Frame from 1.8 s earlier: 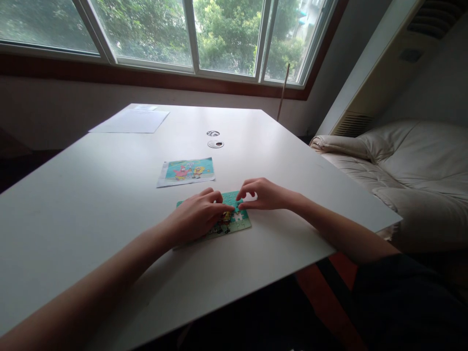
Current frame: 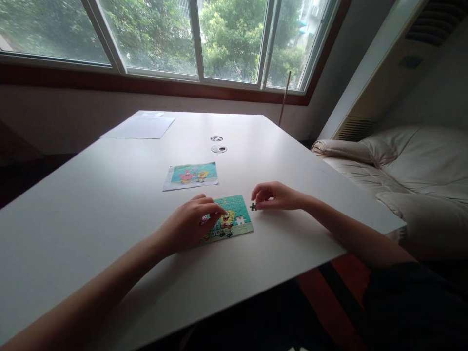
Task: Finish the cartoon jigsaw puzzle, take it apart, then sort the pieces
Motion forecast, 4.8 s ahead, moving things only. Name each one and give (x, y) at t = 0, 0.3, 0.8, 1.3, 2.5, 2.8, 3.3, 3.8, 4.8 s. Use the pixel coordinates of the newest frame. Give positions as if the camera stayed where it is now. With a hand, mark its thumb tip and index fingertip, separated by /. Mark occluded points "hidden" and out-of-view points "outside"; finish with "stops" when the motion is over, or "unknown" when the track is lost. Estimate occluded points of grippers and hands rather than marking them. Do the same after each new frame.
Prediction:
small green jigsaw piece: (253, 206) (245, 208) (238, 208) (237, 211) (240, 219) (240, 220) hidden hidden hidden
left hand: (220, 215)/(227, 216) (223, 213)/(226, 214) (236, 212)/(235, 215) (234, 212)/(234, 216) (228, 228)/(238, 226) (228, 227)/(239, 226) (194, 219)/(199, 200) (188, 225)/(192, 205) (180, 224)/(187, 198)
right hand: (259, 209)/(253, 203) (249, 211)/(246, 205) (242, 212)/(245, 208) (246, 209)/(245, 208) (246, 218)/(249, 216) (245, 218)/(248, 217) (251, 207)/(251, 206) (242, 216)/(245, 211) (254, 216)/(244, 192)

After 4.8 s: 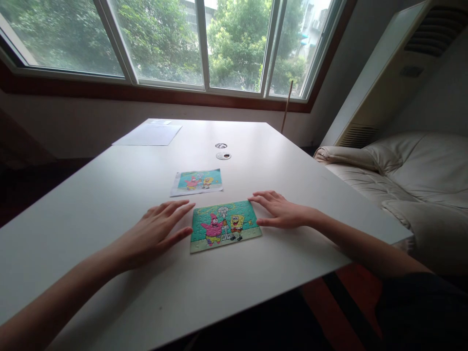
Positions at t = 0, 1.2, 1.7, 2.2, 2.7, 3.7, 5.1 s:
cartoon reference picture sheet: (197, 182) (218, 187) stops
left hand: (188, 230)/(195, 204) (190, 221)/(196, 203) (189, 223)/(196, 204) (189, 223)/(196, 205) (188, 223)/(196, 206) (189, 219)/(194, 205) (180, 266)/(203, 248)
right hand: (259, 223)/(248, 199) (250, 204)/(239, 192) (253, 202)/(241, 197) (254, 205)/(243, 198) (254, 211)/(244, 198) (253, 209)/(248, 195) (262, 229)/(254, 225)

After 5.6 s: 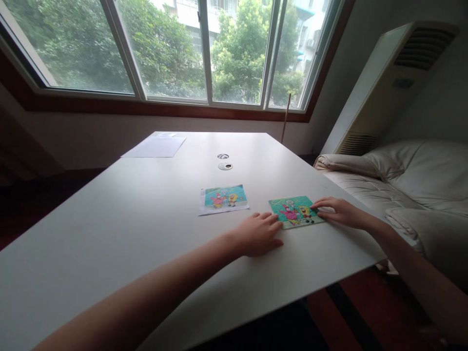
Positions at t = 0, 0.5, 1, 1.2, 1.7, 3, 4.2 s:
green cartoon jigsaw puzzle board: (295, 212) (314, 196) stops
cartoon reference picture sheet: (224, 200) (224, 200) (224, 200) (224, 200) (257, 178) (302, 176) (302, 176)
left hand: (284, 244)/(284, 228) (314, 218)/(307, 209) (237, 209)/(237, 202) (203, 218)/(205, 214) (223, 215)/(225, 205) (227, 198)/(218, 189) unknown
right hand: (318, 214)/(310, 209) (331, 198)/(326, 194) (311, 196)/(305, 193) (275, 203)/(264, 199) (257, 185)/(253, 184) (238, 194)/(245, 182) (240, 196)/(247, 184)

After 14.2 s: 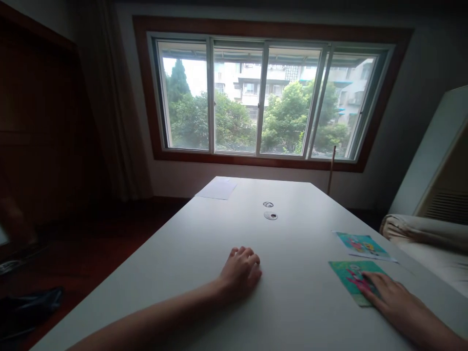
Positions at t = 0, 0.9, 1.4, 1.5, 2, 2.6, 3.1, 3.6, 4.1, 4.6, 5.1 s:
green cartoon jigsaw puzzle board: hidden (291, 263) (277, 261) (271, 258) (273, 262) (275, 266) (275, 266) (260, 271) (262, 277) (260, 282) (259, 283)
cartoon reference picture sheet: (363, 246) (363, 246) (363, 246) (363, 246) (320, 227) (216, 219) (219, 226) stops
left hand: (258, 271)/(259, 266) (255, 284)/(263, 263) (264, 262)/(267, 247) (259, 257)/(262, 244) (259, 262)/(264, 248) (227, 226)/(224, 225) (230, 229)/(230, 224) (273, 246)/(272, 245) (275, 257)/(274, 256) (282, 264)/(275, 261) (281, 263)/(274, 265)

